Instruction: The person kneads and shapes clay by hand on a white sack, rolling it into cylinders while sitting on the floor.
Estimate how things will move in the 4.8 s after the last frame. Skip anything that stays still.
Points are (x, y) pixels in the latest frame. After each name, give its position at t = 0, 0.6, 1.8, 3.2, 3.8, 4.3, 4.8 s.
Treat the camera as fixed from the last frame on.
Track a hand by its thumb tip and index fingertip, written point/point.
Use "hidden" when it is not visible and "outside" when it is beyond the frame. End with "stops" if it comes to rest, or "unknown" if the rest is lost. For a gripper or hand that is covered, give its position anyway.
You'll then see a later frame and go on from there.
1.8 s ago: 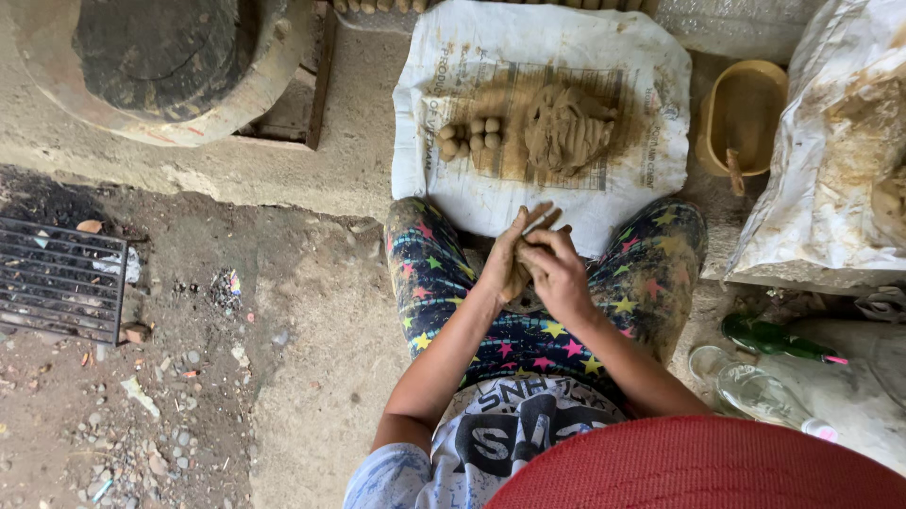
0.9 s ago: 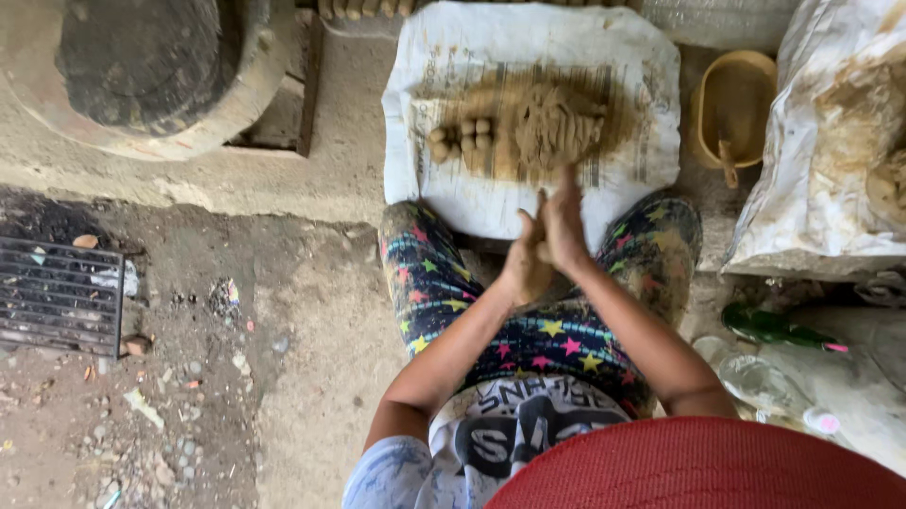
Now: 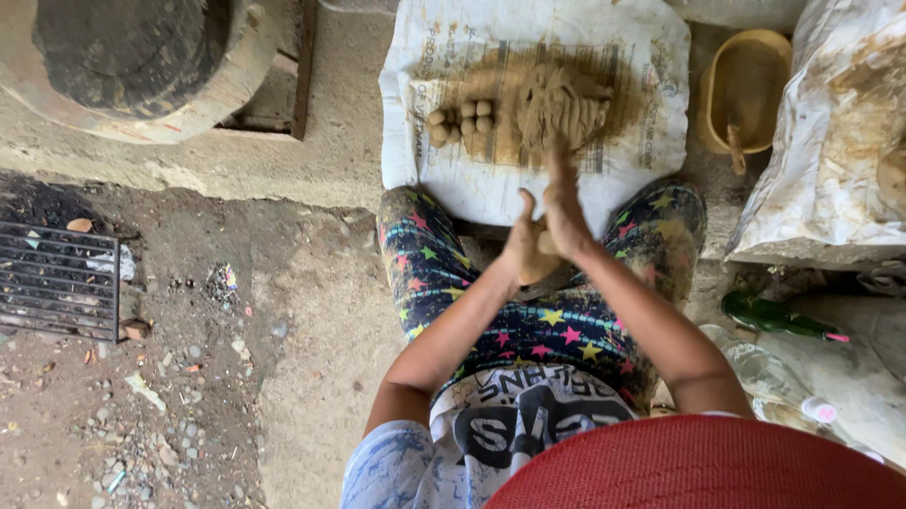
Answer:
small clay ball: (546, 243) (553, 229) hidden (472, 118) stops
small clay ball: hidden hidden hidden (628, 183) (597, 204) (513, 224) (504, 218)
left hand: (515, 205)/(560, 178) (513, 178)/(572, 181) (525, 143)/(508, 84) (565, 142)/(532, 116) (545, 195)/(560, 217) (519, 192)/(525, 167) (493, 183)/(509, 165)
right hand: (521, 207)/(544, 154) (561, 186)/(587, 120) (575, 159)/(603, 114) (621, 187)/(617, 176) (572, 229)/(590, 211) (557, 200)/(564, 192) (556, 159)/(558, 146)

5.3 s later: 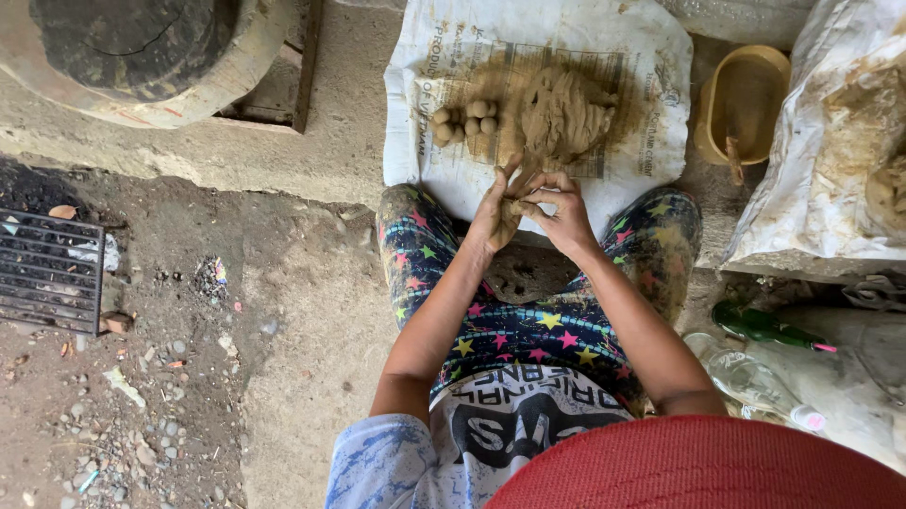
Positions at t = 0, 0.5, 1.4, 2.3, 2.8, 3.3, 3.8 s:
small clay ball: (511, 211) (518, 217) hidden (555, 232) (555, 223) (574, 208) (574, 148)
left hand: (496, 172)/(518, 157) (525, 183)/(530, 157) (559, 186)/(538, 166) (530, 181)/(584, 178) (499, 196)/(541, 184) (297, 283)/(329, 248) (283, 285)/(306, 255)
right hand: (521, 212)/(524, 203) (534, 204)/(559, 169) (505, 252)/(517, 178) (540, 174)/(566, 118) (546, 232)/(552, 207) (577, 219)/(579, 191) (579, 152)/(587, 121)

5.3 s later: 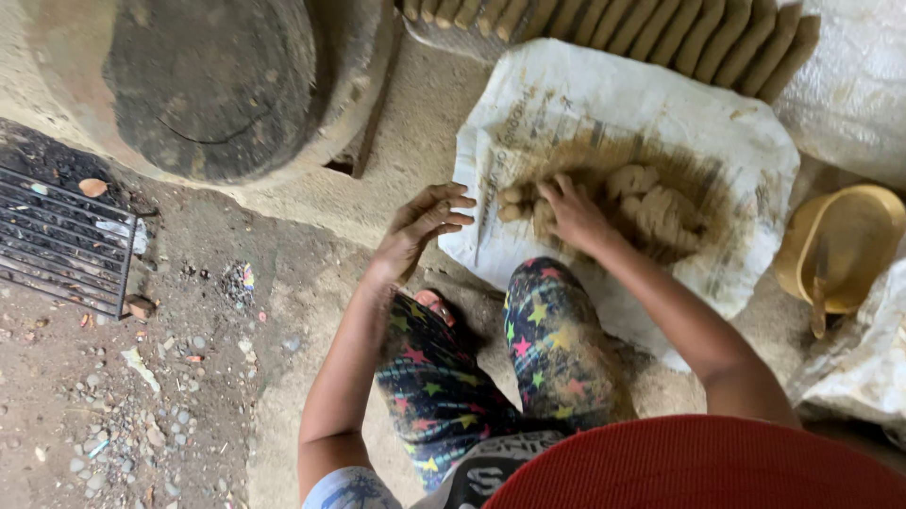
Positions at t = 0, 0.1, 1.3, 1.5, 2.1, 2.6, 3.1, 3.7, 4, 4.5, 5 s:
handful of clay balls: (545, 212) (547, 212) outside hidden hidden hidden hidden hidden hidden hidden hidden
small bunch of clay balls: (511, 204) (511, 204) (511, 204) (511, 204) (511, 204) (511, 204) (511, 204) (520, 190) (525, 183) outside outside
left hand: (447, 207)/(464, 193) (452, 197)/(468, 185) (477, 152)/(467, 129) (478, 154)/(470, 133) (478, 161)/(469, 141) (479, 162)/(469, 141) (490, 171)/(480, 152) (475, 166)/(475, 143) (481, 160)/(472, 142) (474, 158)/(464, 135) (468, 160)/(476, 140)
right hand: (546, 228)/(538, 187) (547, 229)/(538, 186) outside outside outside outside unknown

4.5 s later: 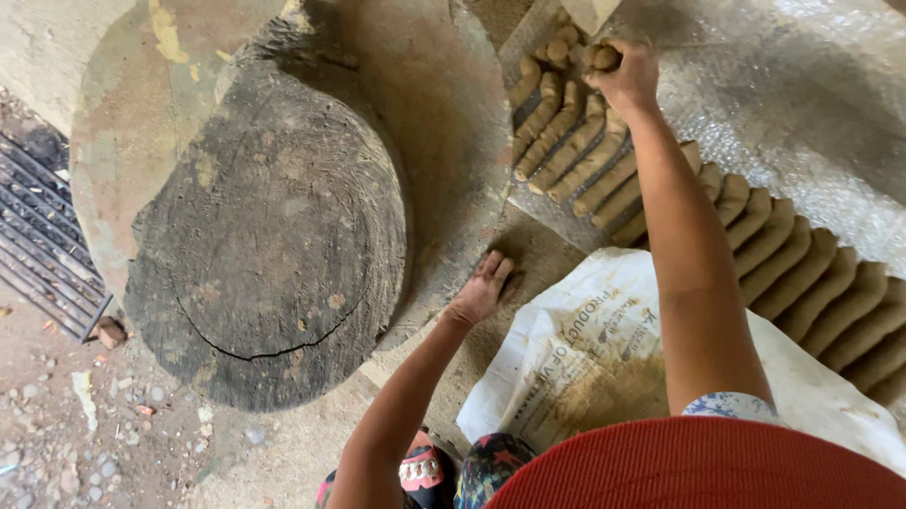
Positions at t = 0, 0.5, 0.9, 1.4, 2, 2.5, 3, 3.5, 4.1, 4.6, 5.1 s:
small bunch of clay balls: (602, 58) (592, 63) (667, 69) (667, 69) hidden hidden hidden hidden hidden hidden hidden
left hand: (514, 286)/(509, 261) (506, 281)/(522, 265) (532, 278)/(529, 258) (567, 257)/(571, 229) outside outside outside outside outside outside outside
right hand: (587, 78)/(604, 46) (607, 59)/outside (627, 237)/(617, 219) outside outside outside outside outside outside outside outside

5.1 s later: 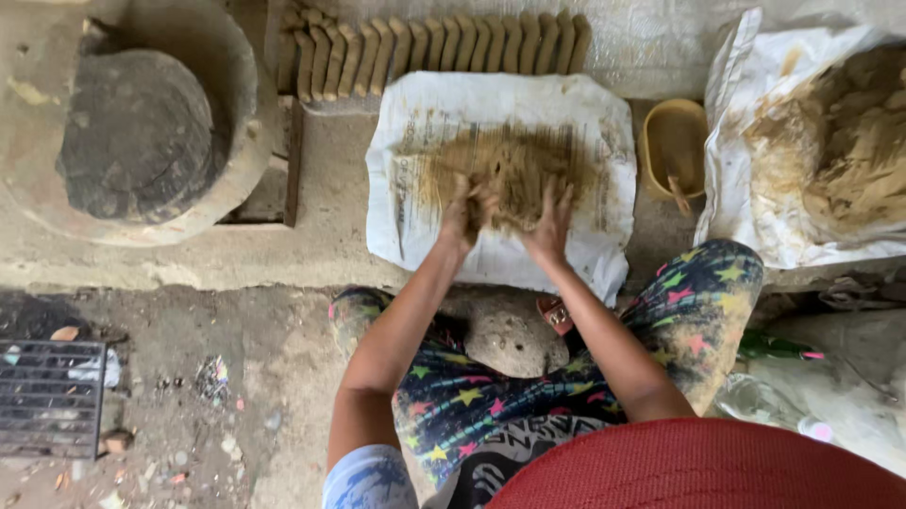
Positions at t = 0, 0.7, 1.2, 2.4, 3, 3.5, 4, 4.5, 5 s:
small clay ball: hidden hidden (486, 176) (485, 200) (445, 164) hidden hidden hidden (430, 194)
small clay ball: hidden hidden hidden hidden hidden hidden hidden (535, 203) (507, 201)
left hand: (466, 175)/(491, 174) (486, 153)/(501, 142) (505, 177)/(536, 169) (445, 162)/(492, 133) (410, 138)/(437, 120) (378, 137)/(392, 126) (399, 141)/(420, 129) (414, 146)/(435, 132) (473, 165)/(487, 159)
right hand: (515, 205)/(568, 167) (525, 205)/(566, 156) (444, 208)/(450, 148) (463, 158)/(468, 115) (453, 189)/(453, 161) (452, 198)/(446, 184) (515, 211)/(522, 175) (524, 208)/(530, 199) (513, 210)/(510, 200)

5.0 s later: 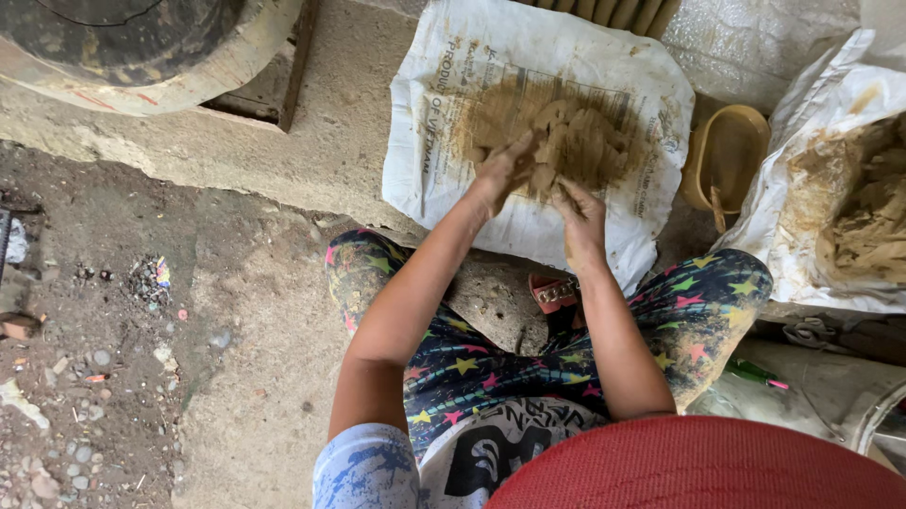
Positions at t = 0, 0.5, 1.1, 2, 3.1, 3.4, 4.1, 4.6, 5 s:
small clay ball: (545, 181) (541, 184) (526, 191) (525, 169) hidden hidden (531, 185) (521, 181) (530, 149)
left hand: (525, 131)/(535, 128) (535, 136)/(552, 147) (517, 129)/(537, 132) (519, 120)/(536, 107) (542, 148)/(549, 112) (533, 148)/(551, 120) (514, 133)/(551, 123) (509, 124)/(552, 122) (495, 102)/(536, 91)
right hand: (550, 193)/(548, 181) (525, 192)/(547, 175) (526, 195)/(535, 189) (520, 177)/(526, 155) (483, 189)/(504, 100) (515, 130)/(532, 74) (520, 132)/(540, 66) (513, 140)/(529, 77) (524, 171)/(534, 140)

